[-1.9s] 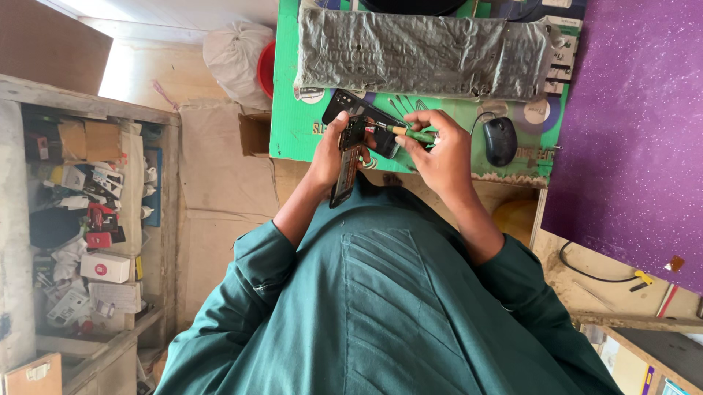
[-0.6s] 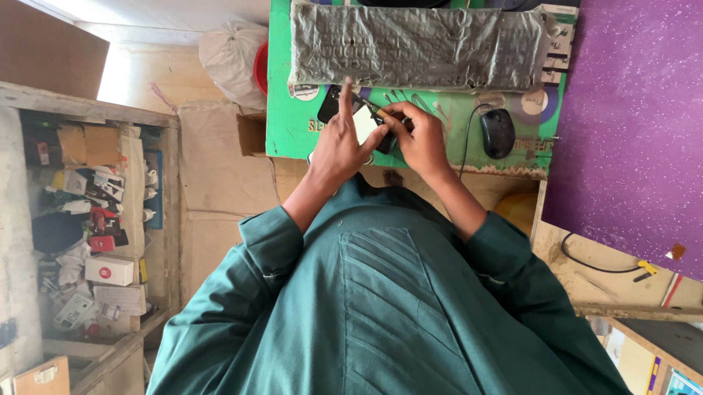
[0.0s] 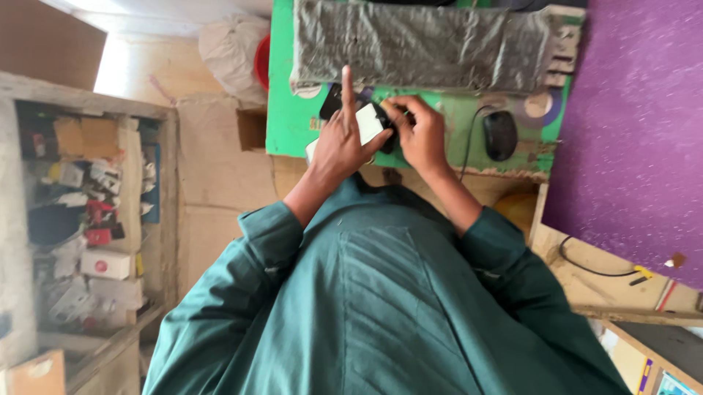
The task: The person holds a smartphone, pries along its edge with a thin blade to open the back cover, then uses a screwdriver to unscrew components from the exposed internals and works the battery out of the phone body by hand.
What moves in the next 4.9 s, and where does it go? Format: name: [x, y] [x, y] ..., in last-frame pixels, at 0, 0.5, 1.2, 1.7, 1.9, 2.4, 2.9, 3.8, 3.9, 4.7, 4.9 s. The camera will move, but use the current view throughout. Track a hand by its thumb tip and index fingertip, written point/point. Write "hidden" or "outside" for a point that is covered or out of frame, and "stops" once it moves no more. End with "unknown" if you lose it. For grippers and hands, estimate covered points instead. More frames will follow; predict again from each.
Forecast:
opened smartphone with exposed battery: [354, 128] [335, 128] [338, 152] [344, 160] [344, 162] [342, 166] [342, 164] [344, 159] [344, 157] [347, 134] [349, 135]
green and yellow screwdriver: [394, 111] [408, 114] [402, 120] [406, 125] [407, 126] [403, 129] [406, 129] [407, 126] [409, 125] [420, 129] [426, 116]
small black motherboard cover plate: hidden hidden [333, 118] [348, 130] [349, 131] [348, 133] [347, 132] [350, 126] [350, 125] [346, 103] [350, 104]
left hand: [404, 127]/[344, 46] [357, 103]/[352, 83] [305, 95]/[363, 101] [333, 109]/[371, 107] [335, 108]/[373, 113] [338, 106]/[376, 119] [335, 102]/[376, 121] [341, 94]/[380, 116] [343, 91]/[380, 112] [331, 61]/[381, 91] [338, 60]/[384, 93]
right hand: [372, 95]/[373, 85] [394, 105]/[396, 93] [398, 120]/[399, 113] [399, 127]/[410, 121] [395, 125]/[410, 121] [402, 122]/[404, 110] [389, 124]/[399, 105] [395, 120]/[399, 110] [394, 125]/[404, 108] [404, 119]/[409, 112] [415, 107]/[418, 85]

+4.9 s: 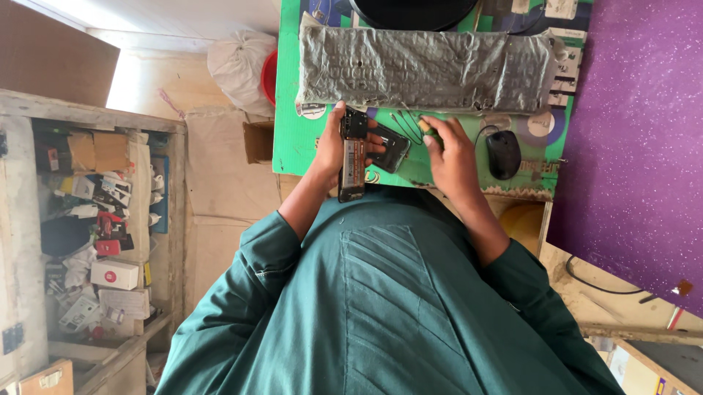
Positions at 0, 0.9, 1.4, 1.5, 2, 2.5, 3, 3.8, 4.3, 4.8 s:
opened smartphone with exposed battery: [353, 154] [355, 167] [358, 174] [359, 176] [358, 179] [360, 182] [361, 185] [342, 187] [337, 176] [347, 171]
green and yellow screwdriver: [429, 136] [378, 153] [377, 160] [376, 162] [378, 163] [390, 162] [392, 164] [402, 127] [400, 122] [400, 131]
small black motherboard cover plate: [354, 124] [347, 131] [352, 140] [352, 142] [354, 148] [360, 156] [366, 156] [376, 140] [369, 140] [376, 143]
left hand: [342, 82]/[388, 112] [339, 99]/[380, 122] [347, 105]/[386, 130] [348, 106]/[389, 131] [346, 109]/[382, 138] [349, 115]/[386, 148] [347, 114]/[385, 158] [320, 119]/[379, 149] [305, 116]/[360, 121] [319, 104]/[369, 108]
right hand: [418, 127]/[421, 106] [361, 151]/[357, 107] [360, 162]/[363, 121] [361, 165]/[364, 123] [363, 166]/[363, 124] [362, 168]/[358, 125] [363, 157]/[358, 128] [369, 121]/[395, 123] [361, 116]/[382, 127] [359, 140]/[379, 130]

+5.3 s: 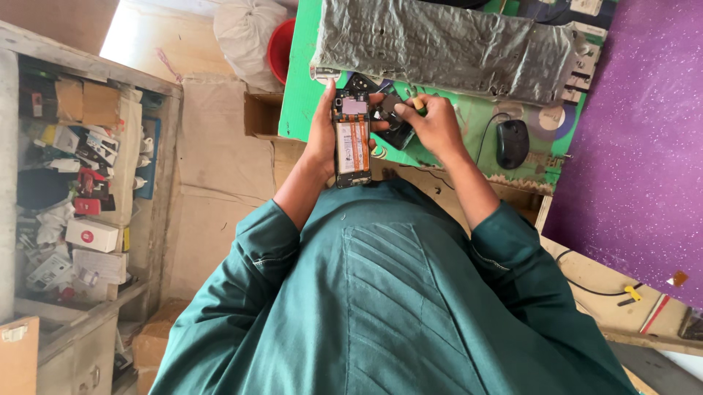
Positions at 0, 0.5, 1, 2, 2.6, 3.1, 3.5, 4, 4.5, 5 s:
opened smartphone with exposed battery: [353, 138] [328, 154] [340, 178] [369, 170] [380, 175] [381, 175] [384, 173] [388, 175] [385, 176] [384, 190]
green and yellow screwdriver: [417, 103] [433, 88] [385, 78] [480, 120] stops
small black motherboard cover plate: [391, 108] [407, 94] [364, 90] stops
left hand: [329, 62]/[394, 83] [281, 90]/[360, 98] [295, 121]/[368, 127] [323, 98]/[405, 117] [349, 102]/[412, 118] [354, 105]/[417, 120] [360, 103]/[421, 118] [367, 106]/[425, 136] [344, 89]/[438, 120] [342, 100]/[436, 138]
right hand: [381, 93]/[391, 98] [399, 81]/[414, 82] [357, 76]/[375, 73] [474, 112]/[483, 101] [385, 163]/[403, 156] [382, 163]/[384, 146] [387, 160]/[390, 143] [392, 164]/[402, 146] [417, 272]/[429, 273] [437, 342]/[457, 356]

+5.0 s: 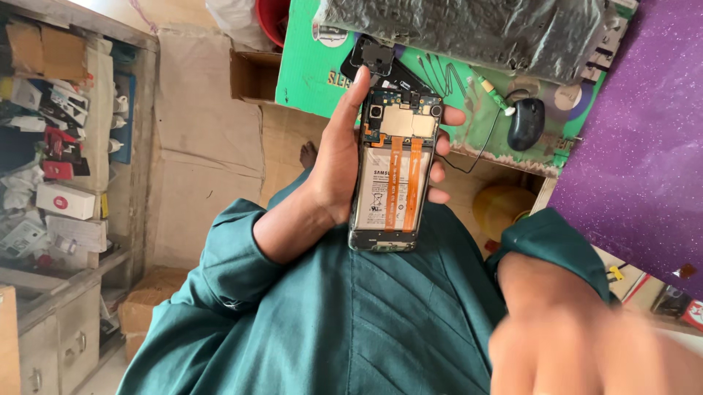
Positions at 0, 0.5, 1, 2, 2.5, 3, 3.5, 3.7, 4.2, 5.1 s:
opened smartphone with exposed battery: [395, 171] [400, 182] [403, 182] [405, 181] [404, 183] [406, 201] [406, 212] [405, 213] [417, 210] [414, 231]
left hand: [355, 68]/[457, 117] [369, 84]/[431, 109] [375, 94]/[425, 121] [383, 91]/[427, 121] [375, 89]/[426, 122] [380, 99]/[441, 175] [387, 111]/[446, 191] [392, 109]/[453, 190] [392, 112]/[483, 184] [422, 238]/[451, 212]
right hand: [465, 345]/[484, 359] [398, 143]/[401, 131] [401, 145]/[408, 132] [402, 136]/[405, 131] [413, 141]/[414, 132] [407, 152]/[409, 137] [403, 163]/[412, 147] [400, 163]/[411, 146] [431, 130]/[424, 127] [469, 200]/[459, 178]

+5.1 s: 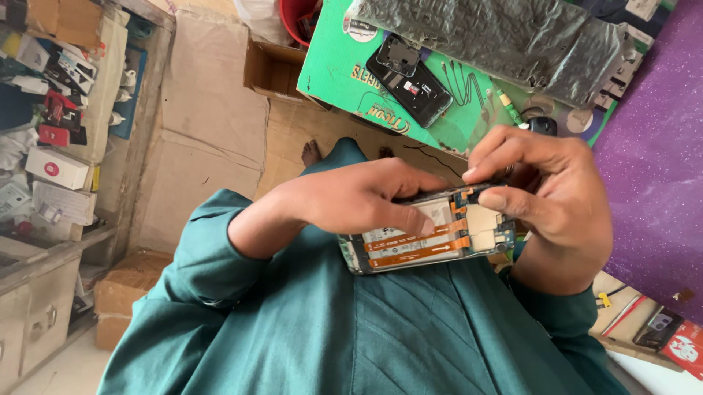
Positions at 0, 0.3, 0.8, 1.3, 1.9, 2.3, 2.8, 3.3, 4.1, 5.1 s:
opened smartphone with exposed battery: [426, 228] [408, 235] [403, 233] [403, 233] [413, 252] [419, 265] [419, 270] [415, 268] [422, 264] [350, 158]
left hand: [436, 234]/[463, 214] [419, 231]/[423, 213] [427, 227]/[432, 195] [430, 197]/[426, 195] [449, 194]/[446, 203] [448, 207]/[448, 221] [440, 211]/[444, 231] [434, 205]/[444, 218] [361, 161]/[426, 215] [356, 192]/[376, 111]
right hand: [484, 203]/[476, 181] [477, 205]/[467, 190] [466, 212]/[456, 187] [463, 211]/[449, 184] [500, 206]/[475, 192] [512, 225]/[489, 206] [518, 232]/[491, 205] [502, 215]/[476, 199] [526, 223]/[504, 203] [415, 229]/[434, 209]

